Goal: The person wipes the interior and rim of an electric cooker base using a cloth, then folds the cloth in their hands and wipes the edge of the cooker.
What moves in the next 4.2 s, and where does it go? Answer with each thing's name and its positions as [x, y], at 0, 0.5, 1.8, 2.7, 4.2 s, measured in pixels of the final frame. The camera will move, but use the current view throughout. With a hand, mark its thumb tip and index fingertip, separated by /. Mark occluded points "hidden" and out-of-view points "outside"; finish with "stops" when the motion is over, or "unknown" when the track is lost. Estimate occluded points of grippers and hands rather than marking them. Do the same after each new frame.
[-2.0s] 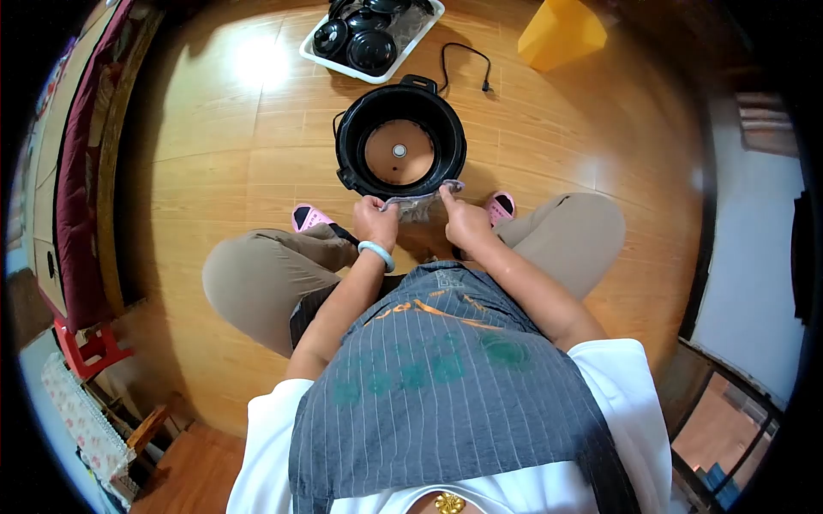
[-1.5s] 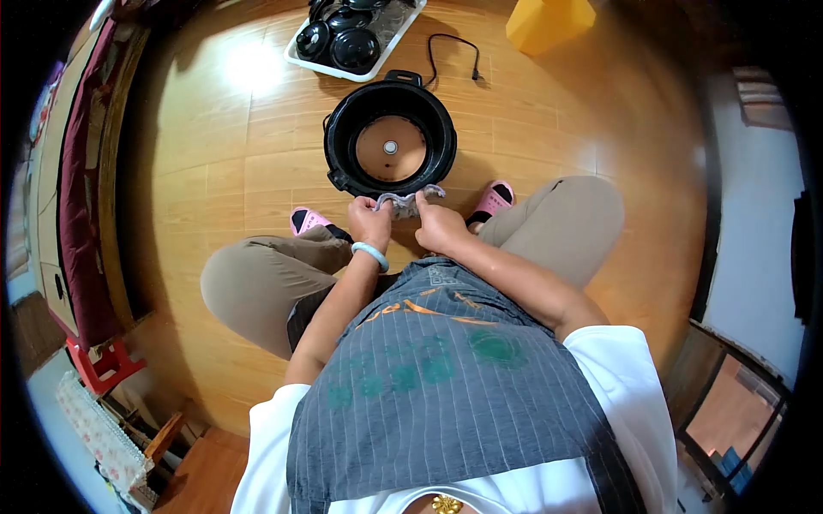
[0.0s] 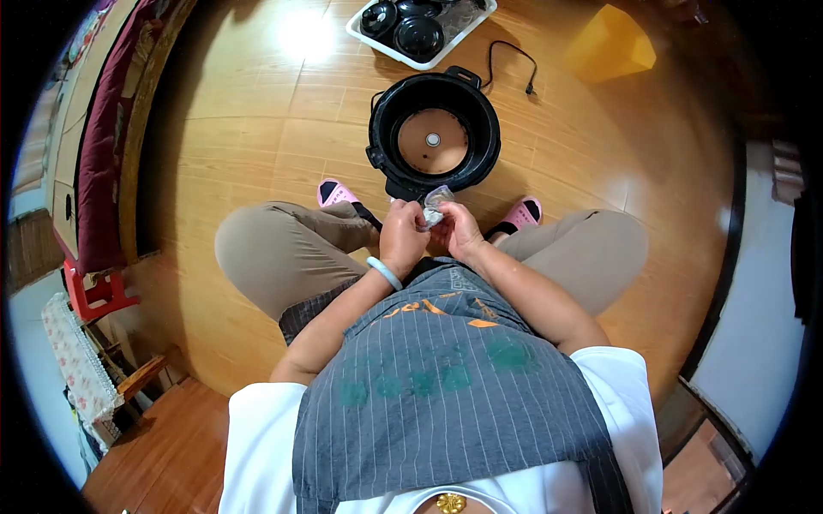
grey-white cloth: [435, 207] [439, 212] [417, 197] [405, 202] [399, 185]
left hand: [424, 229]/[418, 223] [427, 239]/[419, 231] [406, 188]/[387, 186] [380, 193]/[370, 188] [410, 186]/[383, 179]
right hand: [446, 208]/[438, 200] [448, 212]/[438, 213] [425, 205]/[423, 208] [410, 209]/[413, 215] [422, 191]/[418, 196]

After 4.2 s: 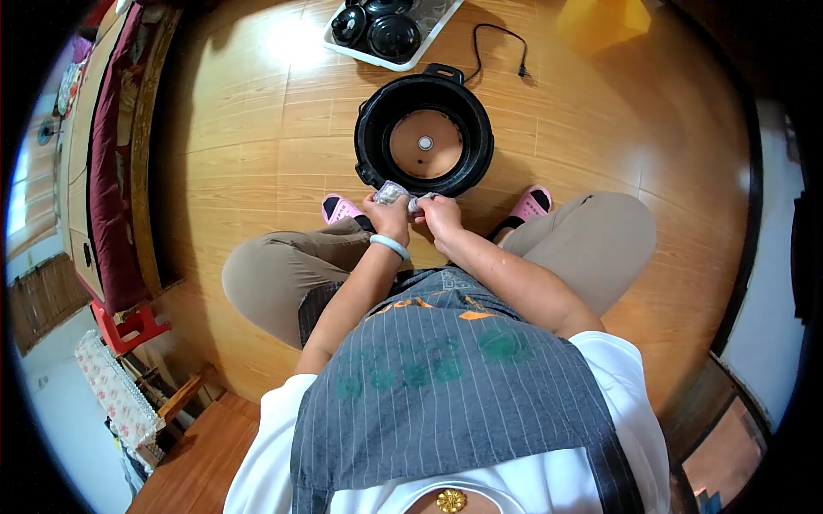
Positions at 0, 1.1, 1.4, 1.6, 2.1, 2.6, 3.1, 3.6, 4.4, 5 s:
grey-white cloth: [395, 197] [385, 218] [365, 215] [360, 210] [376, 213] [385, 199] [390, 198] [386, 194] [378, 204] [375, 183]
left hand: [406, 196]/[379, 192] [361, 217]/[377, 210] [339, 217]/[355, 197] [341, 211]/[356, 194] [373, 205]/[371, 197] [379, 197]/[375, 191] [387, 198]/[380, 190] [382, 197]/[379, 186] [368, 203]/[372, 194] [366, 179]/[363, 174]
right hand: [417, 201]/[414, 206] [387, 234]/[391, 237] [372, 241]/[376, 245] [373, 240]/[376, 243] [384, 245]/[387, 248] [390, 236]/[391, 240] [397, 226]/[397, 231] [398, 226]/[399, 231] [393, 225]/[396, 231] [386, 221]/[390, 226]

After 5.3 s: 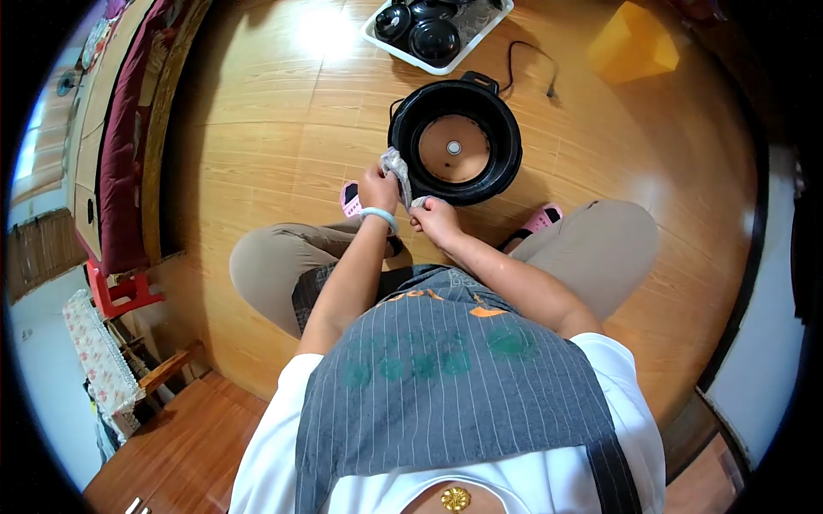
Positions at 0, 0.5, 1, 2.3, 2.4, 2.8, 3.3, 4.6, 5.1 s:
grey-white cloth: [399, 172] [397, 172] [397, 172] [395, 168] [397, 168] [395, 169] [398, 168] [397, 167] [386, 185]
right hand: [408, 210]/[410, 215] [409, 210]/[411, 216] [410, 210]/[413, 214] [409, 207]/[413, 206] [408, 208]/[413, 207] [409, 208]/[416, 206] [410, 208]/[417, 206] [407, 209]/[414, 205] [398, 224]/[406, 220]

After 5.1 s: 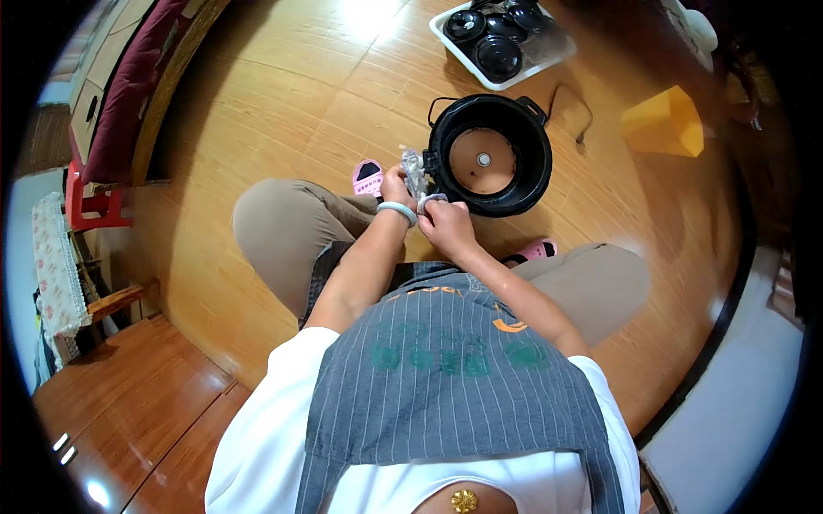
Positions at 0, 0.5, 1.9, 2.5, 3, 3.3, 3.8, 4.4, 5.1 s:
grey-white cloth: [415, 175] [405, 172] [429, 185] [431, 183] [431, 182] [429, 182] [421, 174] stops
left hand: [403, 164]/[413, 162] [381, 161]/[403, 149] [404, 168]/[417, 160] stops
right hand: [421, 216]/[429, 215] [414, 219]/[425, 220] [446, 171]/[431, 160] [447, 173]/[429, 157] [445, 175]/[433, 164] [442, 169]/[432, 153] [430, 182]/[439, 157] [427, 187]/[437, 166] [429, 190]/[439, 165]

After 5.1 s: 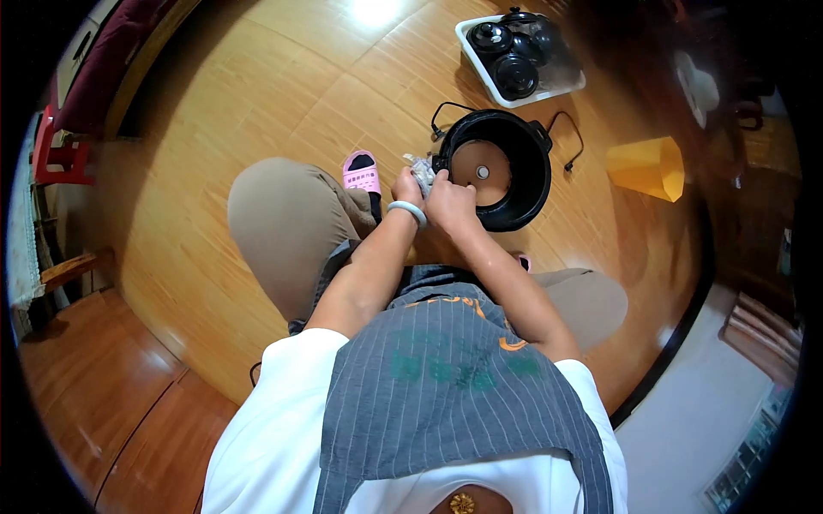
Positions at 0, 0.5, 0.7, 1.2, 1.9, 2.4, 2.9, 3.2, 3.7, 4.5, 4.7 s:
right hand: [434, 196]/[447, 172] [439, 197]/[447, 182] [443, 199]/[446, 182] [443, 189]/[445, 173] [453, 187]/[442, 170] [456, 184]/[442, 170] [453, 190]/[447, 172] [463, 182]/[453, 167] [454, 172]/[448, 170] [443, 169]/[443, 169] [447, 164]/[449, 163]

